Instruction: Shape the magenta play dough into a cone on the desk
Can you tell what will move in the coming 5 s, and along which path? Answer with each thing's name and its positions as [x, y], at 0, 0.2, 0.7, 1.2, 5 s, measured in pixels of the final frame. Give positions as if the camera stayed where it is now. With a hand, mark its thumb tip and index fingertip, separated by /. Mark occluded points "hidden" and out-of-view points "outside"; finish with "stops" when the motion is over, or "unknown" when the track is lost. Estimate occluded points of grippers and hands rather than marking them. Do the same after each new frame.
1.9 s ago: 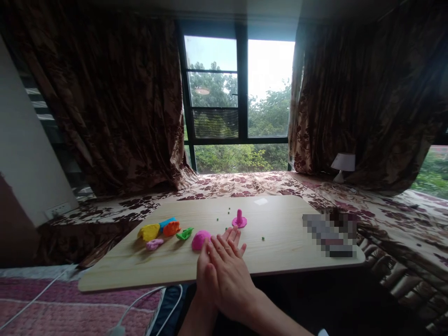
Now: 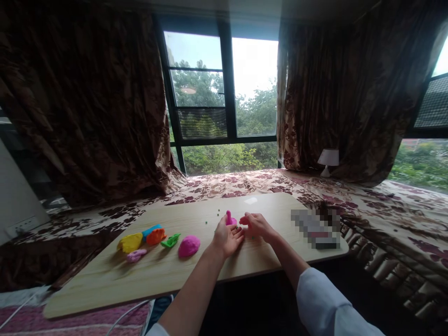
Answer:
magenta play dough dome: [189, 246] [189, 246] [189, 246] [189, 246] [221, 318]
left hand: [234, 218]/[239, 218] [234, 216]/[238, 217] [224, 214]/[230, 214] [176, 247]/[175, 241] unknown

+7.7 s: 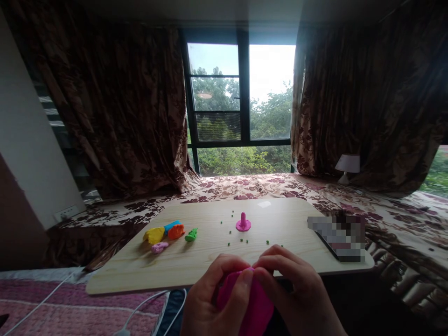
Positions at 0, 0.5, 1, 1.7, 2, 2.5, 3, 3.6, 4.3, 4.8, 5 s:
magenta play dough dome: [248, 301] [246, 292] [243, 289] [240, 293] [239, 286] [238, 242] [235, 242] [232, 237] [231, 240] [235, 248] [233, 251]
right hand: [260, 275]/[253, 280] [261, 265]/[249, 268] [257, 264]/[247, 262] [251, 264]/[245, 267] [253, 262]/[244, 263] [247, 225]/[243, 227] [240, 230]/[236, 234] [237, 232]/[232, 228] [237, 233]/[232, 228] [243, 232]/[238, 236] [240, 236]/[237, 242]

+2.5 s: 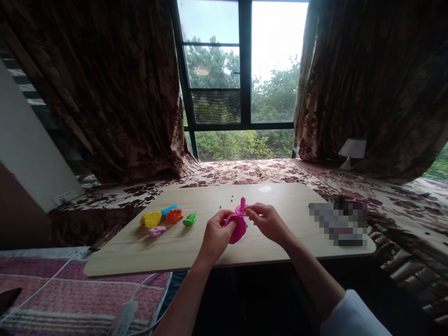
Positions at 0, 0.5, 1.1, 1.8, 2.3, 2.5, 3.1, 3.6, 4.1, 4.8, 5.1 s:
magenta play dough dome: [236, 228] [233, 227] [230, 222] [228, 226] [233, 234] [231, 237] [228, 235] [230, 237] [228, 230] [230, 234] [235, 239]
left hand: [237, 218]/[237, 214] [234, 218]/[235, 217] [231, 221]/[237, 213] [231, 221]/[235, 215] [235, 226]/[237, 222] [235, 228]/[235, 226] [233, 228]/[233, 225] [236, 228]/[236, 225] [223, 228]/[229, 228] [223, 230]/[225, 222] [227, 235]/[232, 227]
right hand: [247, 211]/[241, 213] [239, 215]/[234, 219] [236, 217]/[230, 213] [235, 218]/[230, 213] [241, 218]/[236, 222] [238, 222]/[236, 227] [237, 222]/[234, 227] [237, 223]/[233, 223] [238, 235]/[229, 229] [240, 228]/[237, 218] [241, 229]/[236, 219]

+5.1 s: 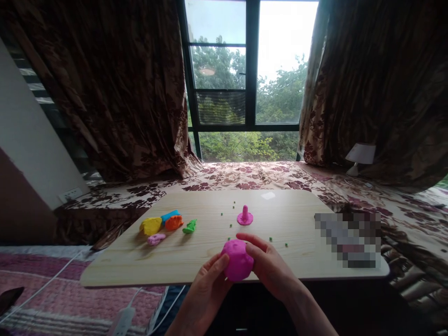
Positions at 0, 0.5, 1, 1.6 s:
magenta play dough dome: [237, 260] [239, 271] [243, 277] [245, 266]
left hand: [228, 255]/[234, 246] [235, 270]/[242, 258] [243, 271]/[245, 259] [240, 257]/[245, 247]
right hand: [244, 250]/[238, 235] [241, 259]/[234, 244] [242, 259]/[236, 243] [257, 250]/[249, 240]

